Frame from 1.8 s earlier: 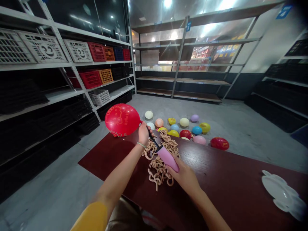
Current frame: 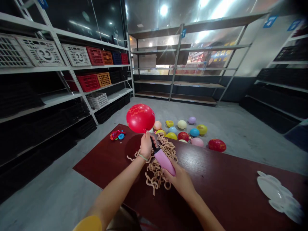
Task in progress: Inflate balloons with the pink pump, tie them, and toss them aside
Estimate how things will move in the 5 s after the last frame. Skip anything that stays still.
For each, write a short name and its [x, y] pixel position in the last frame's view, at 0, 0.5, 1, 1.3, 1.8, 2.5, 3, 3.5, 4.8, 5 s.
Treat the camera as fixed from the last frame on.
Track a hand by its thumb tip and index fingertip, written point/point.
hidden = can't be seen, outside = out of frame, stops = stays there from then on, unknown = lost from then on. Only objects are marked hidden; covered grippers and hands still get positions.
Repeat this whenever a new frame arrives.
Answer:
red printed balloon: [141, 119] [116, 111] [139, 120] [123, 110] [143, 123] [128, 117] [145, 120] [164, 121] [186, 134] [187, 134]
pink hand pump: [164, 160] [162, 159] [163, 159] [164, 159] [165, 157] [171, 154] [167, 152] [159, 164] stops
left hand: [150, 130]/[152, 136] [139, 118]/[140, 123] [145, 123]/[147, 127] [143, 120]/[145, 124] [148, 127]/[151, 132] [143, 130]/[145, 134] [151, 141]/[152, 147] [154, 149]/[152, 157] [157, 146]/[157, 149] [160, 151]/[158, 151]
right hand: [165, 168]/[165, 157] [165, 168]/[165, 157] [165, 167]/[166, 155] [165, 168]/[166, 156] [167, 167]/[168, 153] [177, 161]/[175, 150] [175, 159]/[175, 148] [154, 146]/[144, 140] [165, 147]/[161, 145] [167, 148]/[159, 145]

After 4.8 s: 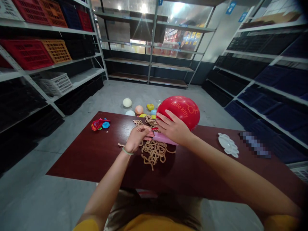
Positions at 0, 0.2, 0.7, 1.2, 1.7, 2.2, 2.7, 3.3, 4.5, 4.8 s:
red printed balloon: [179, 113] [180, 113] [147, 114] [119, 113] [132, 116] [137, 115] [161, 117] [184, 139] [174, 116] [163, 112]
short beige cord: hidden hidden hidden hidden hidden [157, 132] [167, 108] [159, 124] [162, 125] [160, 123]
left hand: [153, 129]/[151, 131] [156, 133]/[153, 133] [131, 124]/[131, 126] [119, 127]/[119, 128] [126, 127]/[125, 128] [130, 124]/[129, 125] [150, 126]/[149, 127] [159, 129]/[160, 130] [159, 118]/[157, 121] [158, 118]/[156, 120]
right hand: [161, 128]/[155, 127] [162, 129]/[153, 127] [153, 139]/[147, 137] [151, 138]/[148, 138] [151, 142]/[150, 143] [161, 128]/[159, 130] [173, 92]/[169, 93] [163, 120]/[163, 123] [171, 131]/[170, 132] [161, 130]/[165, 127]

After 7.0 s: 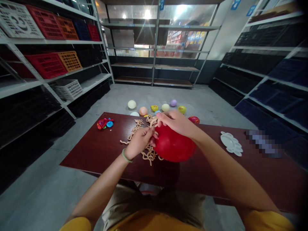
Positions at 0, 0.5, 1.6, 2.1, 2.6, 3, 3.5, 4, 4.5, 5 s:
red printed balloon: [174, 139] [169, 141] [162, 133] [153, 123] [153, 120] [152, 118] [152, 119] [152, 121] [155, 121] [155, 117]
short beige cord: [155, 126] [156, 125] [150, 137] [145, 131] [141, 130] [141, 131] [144, 130] [148, 130] [149, 129] [145, 121]
left hand: [156, 127]/[157, 138] [153, 126]/[155, 131] [151, 132]/[148, 137] [148, 132]/[145, 134] [146, 131]/[144, 132] [147, 134]/[143, 134] [147, 130]/[143, 133] [148, 129]/[146, 134] [149, 129]/[147, 133] [146, 124]/[144, 128]
right hand: [156, 114]/[160, 126] [167, 122]/[157, 120] [156, 129]/[154, 130] [149, 131]/[152, 133] [149, 133]/[150, 135] [149, 131]/[148, 133] [152, 126]/[153, 130] [160, 126]/[157, 127] [157, 125]/[155, 127] [162, 121]/[160, 116]

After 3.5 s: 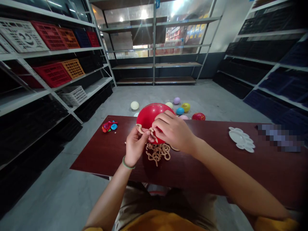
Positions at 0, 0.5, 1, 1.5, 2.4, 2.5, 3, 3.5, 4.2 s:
red printed balloon: [155, 119] [156, 121] [158, 121] [158, 116] [165, 106] [166, 105] [154, 113] stops
short beige cord: [147, 132] [151, 131] [151, 130] [147, 122] [151, 123] hidden hidden hidden hidden
left hand: [150, 131]/[146, 134] [151, 130]/[149, 135] [152, 130]/[150, 134] [149, 125]/[147, 129] [156, 125]/[153, 122] [153, 118]/[145, 111] [165, 96]/[158, 89] [137, 110]/[139, 109] [100, 130]/[104, 130]
right hand: [155, 127]/[156, 131] [163, 126]/[160, 127] [160, 125]/[158, 127] [165, 121]/[163, 115] [183, 111]/[193, 99] [183, 109]/[195, 98] [188, 97]/[196, 92] [155, 111]/[154, 112] [113, 124]/[114, 121]

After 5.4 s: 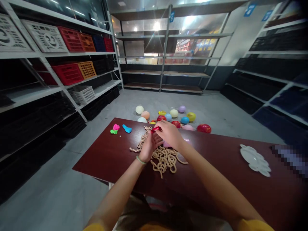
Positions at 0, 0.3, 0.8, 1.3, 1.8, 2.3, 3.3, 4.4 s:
pink hand pump: [168, 143] [168, 143] [168, 143] [174, 143] [169, 144] [162, 146] [160, 150] [165, 154]
red printed balloon: [155, 130] [160, 128] [144, 126] [132, 124] [136, 125] [139, 131] [132, 116] [130, 119]
left hand: [150, 130]/[162, 132] [164, 130]/[167, 131] [149, 126]/[148, 126] [141, 125]/[137, 126] [145, 126]/[142, 126] [142, 127]/[147, 129] [140, 119]/[141, 124] [141, 126]/[143, 130]
right hand: [157, 129]/[155, 130] [169, 136]/[167, 137] [175, 145]/[170, 137] [176, 147]/[175, 138] [171, 148]/[171, 139] [165, 152]/[163, 140] [163, 158]/[163, 143] [167, 162]/[166, 149]

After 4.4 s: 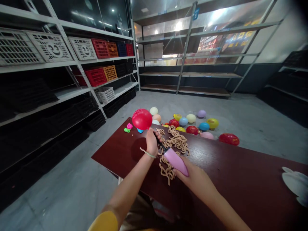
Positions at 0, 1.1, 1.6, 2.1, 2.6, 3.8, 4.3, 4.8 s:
pink hand pump: [175, 160] [177, 168] [170, 158] [179, 165] [179, 166] [174, 159] [179, 170] [172, 164]
red printed balloon: [142, 119] [136, 112] [148, 120] [139, 113] [137, 109] [143, 118] [134, 115] [143, 115]
left hand: [153, 127]/[153, 131] [144, 120]/[145, 123] [155, 129]/[155, 133] [151, 121]/[151, 125] [148, 118]/[149, 122] [156, 129]/[157, 133] [150, 121]/[151, 124] [151, 123]/[152, 128]
right hand: [177, 169]/[177, 155] [181, 179]/[180, 162] [173, 167]/[173, 153] [182, 174]/[181, 160] [181, 179]/[181, 161] [174, 167]/[174, 155] [181, 182]/[180, 165] [175, 176]/[174, 159]

